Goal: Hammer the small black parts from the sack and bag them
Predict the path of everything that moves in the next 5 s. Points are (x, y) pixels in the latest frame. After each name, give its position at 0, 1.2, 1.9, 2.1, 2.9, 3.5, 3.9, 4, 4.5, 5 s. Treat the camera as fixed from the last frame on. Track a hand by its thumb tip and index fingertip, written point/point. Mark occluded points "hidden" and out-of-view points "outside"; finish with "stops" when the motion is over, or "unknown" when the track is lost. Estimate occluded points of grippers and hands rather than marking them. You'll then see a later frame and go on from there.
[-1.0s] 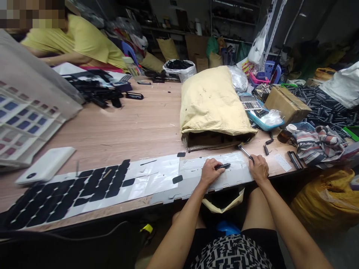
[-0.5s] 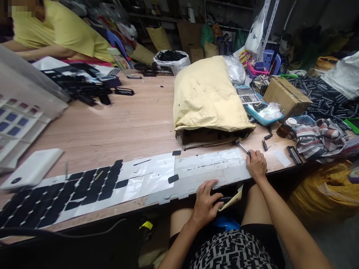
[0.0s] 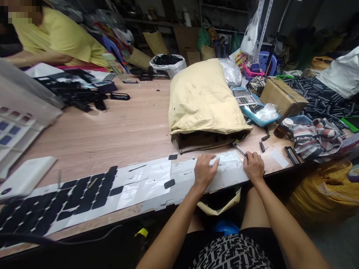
small metal hammer: (241, 151) (241, 151) (231, 173) (231, 172) (242, 152) stops
small black plastic part: hidden (219, 166) (217, 165) (217, 166) (220, 165) (225, 203) hidden hidden hidden hidden
left hand: (217, 159)/(217, 158) (217, 168)/(218, 165) (218, 167)/(219, 164) (218, 167)/(219, 164) (218, 168)/(218, 165) (221, 204)/(222, 201) (219, 193)/(220, 191) (215, 165)/(216, 162) (211, 137)/(210, 135) (218, 167)/(218, 163)
right hand: (246, 158)/(247, 154) (247, 159)/(246, 154) (240, 181)/(236, 176) (238, 181)/(235, 176) (248, 159)/(248, 154) stops

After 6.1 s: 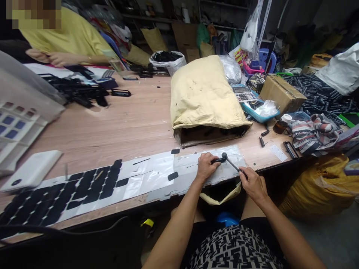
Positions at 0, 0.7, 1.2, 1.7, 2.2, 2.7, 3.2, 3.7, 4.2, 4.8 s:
small metal hammer: (233, 165) (236, 157) (243, 146) (244, 146) (243, 147) (244, 146) (243, 146) (240, 159) (234, 165) (241, 150)
small black plastic part: hidden hidden hidden hidden hidden (216, 155) (220, 161) stops
left hand: (219, 162)/(220, 159) (219, 162)/(220, 159) (219, 160)/(220, 160) (222, 198)/(223, 192) (210, 135)/(207, 131) (215, 157)/(215, 155) (219, 164)/(218, 161) stops
right hand: (242, 172)/(238, 168) (243, 164)/(241, 159) (249, 152)/(249, 149) (248, 153)/(249, 149) (248, 153)/(249, 150) (248, 153)/(249, 149) (249, 152)/(249, 149) (247, 166)/(244, 162) (241, 172)/(237, 169) (248, 157)/(246, 153)

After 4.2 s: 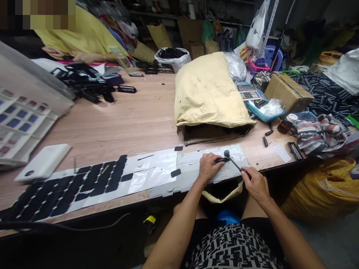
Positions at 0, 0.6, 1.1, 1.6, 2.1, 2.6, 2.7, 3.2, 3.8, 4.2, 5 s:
small metal hammer: (236, 164) (244, 150) (246, 145) (246, 147) (246, 146) (246, 146) (246, 146) (246, 146) (245, 155) (237, 165) (245, 148)
small black plastic part: (223, 160) (224, 160) (223, 160) (227, 192) hidden hidden hidden hidden hidden hidden hidden
left hand: (223, 162)/(222, 159) (223, 162)/(222, 159) (221, 161)/(221, 160) (223, 192)/(223, 189) (223, 162)/(223, 162) (219, 126)/(216, 124) (217, 129)/(214, 129) (223, 162)/(223, 159) stops
right hand: (244, 172)/(239, 169) (251, 157)/(249, 153) (251, 152)/(252, 149) (251, 153)/(252, 149) (251, 153)/(252, 149) (251, 154)/(251, 150) (251, 154)/(251, 150) (251, 153)/(252, 150) (251, 162)/(248, 157) (244, 172)/(240, 168) (252, 154)/(250, 150)

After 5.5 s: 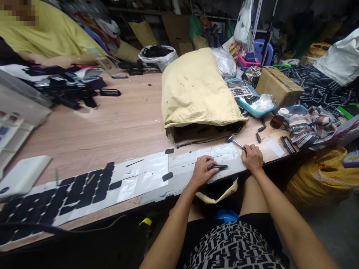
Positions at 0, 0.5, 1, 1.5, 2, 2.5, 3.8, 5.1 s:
small metal hammer: (238, 145) (238, 145) (238, 145) (238, 145) (239, 145) (231, 162) (239, 145) (239, 146)
left hand: (217, 168)/(217, 165) (219, 188)/(217, 184) (205, 131)/(202, 127) (215, 158)/(215, 155) (217, 160)/(215, 157) (217, 160)/(216, 157) (217, 165)/(217, 162) (224, 123)/(222, 120)
right hand: (244, 151)/(245, 147) (244, 151)/(245, 147) (244, 151)/(245, 148) (244, 151)/(245, 148) (246, 151)/(245, 147) (240, 169)/(235, 163) (245, 151)/(245, 147) (245, 152)/(245, 149)

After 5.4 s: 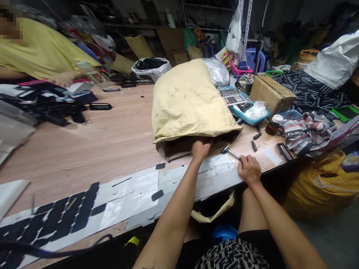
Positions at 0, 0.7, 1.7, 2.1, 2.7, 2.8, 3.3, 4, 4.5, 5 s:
small metal hammer: (234, 155) (234, 154) (220, 178) (233, 153) (234, 152) (234, 153) (234, 152) (234, 153) (234, 153) (231, 165)
small black plastic part: hidden (210, 170) (208, 170) (210, 169) (211, 193) (214, 201) hidden hidden hidden hidden
small black plastic part: hidden hidden hidden hidden hidden hidden hidden (206, 152) (211, 170) (211, 169)
right hand: (241, 162)/(241, 158) (242, 161)/(241, 156) (229, 184)/(225, 179) (241, 159)/(239, 155) (240, 159)/(241, 156) (240, 159)/(241, 156) (240, 160)/(241, 157) (240, 160)/(241, 157) (240, 159)/(241, 156) (239, 173)/(234, 166)

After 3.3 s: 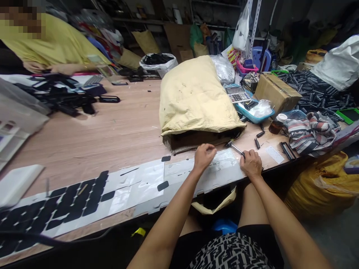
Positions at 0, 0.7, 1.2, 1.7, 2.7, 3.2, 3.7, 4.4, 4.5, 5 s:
small metal hammer: (237, 149) (237, 150) (237, 150) (235, 161) (232, 155) (236, 151) stops
small black plastic part: hidden (210, 148) (214, 165) (215, 165) (215, 164) (217, 171) hidden hidden hidden hidden
left hand: (215, 150)/(215, 150) (211, 152)/(209, 150) (214, 168)/(213, 165) (214, 167)/(214, 164) (214, 167)/(214, 163) (215, 174)/(216, 170) (215, 194)/(216, 190) (220, 137)/(216, 136) (217, 142)/(213, 142) (214, 168)/(214, 165)
right hand: (243, 157)/(244, 154) (243, 157)/(244, 155) (243, 156)/(244, 154) (242, 169)/(238, 162) (241, 162)/(237, 158) (243, 157)/(242, 153) stops

